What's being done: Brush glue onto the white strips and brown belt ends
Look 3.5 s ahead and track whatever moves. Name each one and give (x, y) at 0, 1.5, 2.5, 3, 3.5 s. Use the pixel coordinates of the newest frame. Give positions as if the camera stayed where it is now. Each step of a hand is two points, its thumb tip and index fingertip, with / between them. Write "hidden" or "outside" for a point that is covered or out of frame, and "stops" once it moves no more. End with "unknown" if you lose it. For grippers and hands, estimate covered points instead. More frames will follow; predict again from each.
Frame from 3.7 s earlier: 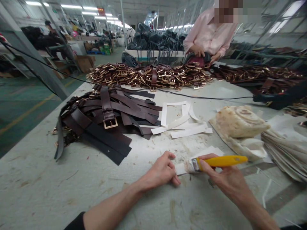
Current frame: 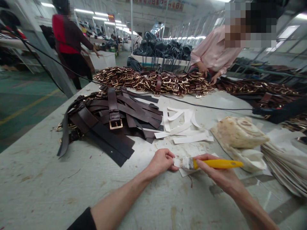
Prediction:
yellow-handled glue brush: (210, 164) hidden (236, 171) (218, 159) (228, 157)
white strip: (187, 171) (193, 163) (189, 162) (190, 164) (194, 163)
left hand: (173, 165)/(176, 159) (190, 169)/(182, 161) (183, 171)/(181, 158) (184, 169)/(180, 156) (182, 170)/(185, 163)

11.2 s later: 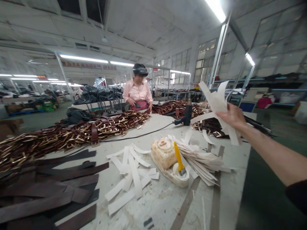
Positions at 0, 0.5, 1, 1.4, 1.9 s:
bundle of white strips: (221, 110) (164, 189) (131, 229) outside outside
right hand: (215, 111)/(219, 108) (143, 186)/(147, 167) unknown

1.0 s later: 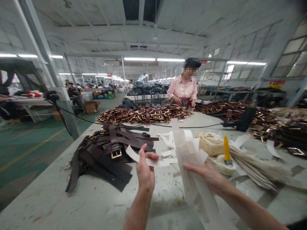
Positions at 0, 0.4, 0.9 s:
bundle of white strips: (193, 157) (176, 166) (169, 179)
left hand: (145, 150)/(148, 147) (183, 165)/(175, 156) (163, 162)/(165, 162)

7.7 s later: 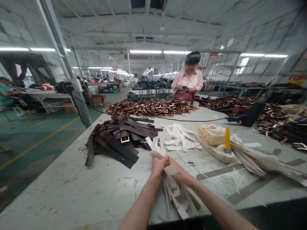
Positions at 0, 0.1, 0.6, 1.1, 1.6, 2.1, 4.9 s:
bundle of white strips: (172, 178) (172, 178) (166, 171) (164, 159) (168, 152) (175, 160) (181, 176)
left hand: (170, 156)/(161, 152) (170, 156)/(161, 152) (166, 156)/(166, 155) (166, 161)/(163, 158) (175, 145)/(177, 137) (175, 154)/(173, 148) unknown
right hand: (161, 166)/(160, 160) (163, 166)/(161, 159) (167, 158)/(164, 153) (172, 146)/(169, 145) (189, 169)/(184, 162) (226, 141)/(233, 143) unknown

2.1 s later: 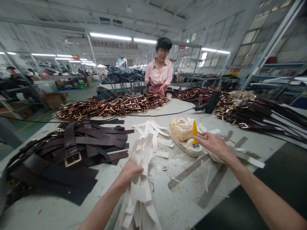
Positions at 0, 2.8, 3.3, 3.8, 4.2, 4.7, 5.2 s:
yellow-handled glue brush: (195, 134) hidden hidden (182, 159) (185, 161) (182, 163) hidden
bundle of white strips: (140, 182) (148, 201) stops
white strip: hidden hidden (138, 175) (164, 157) (164, 162) (163, 165) (168, 162)

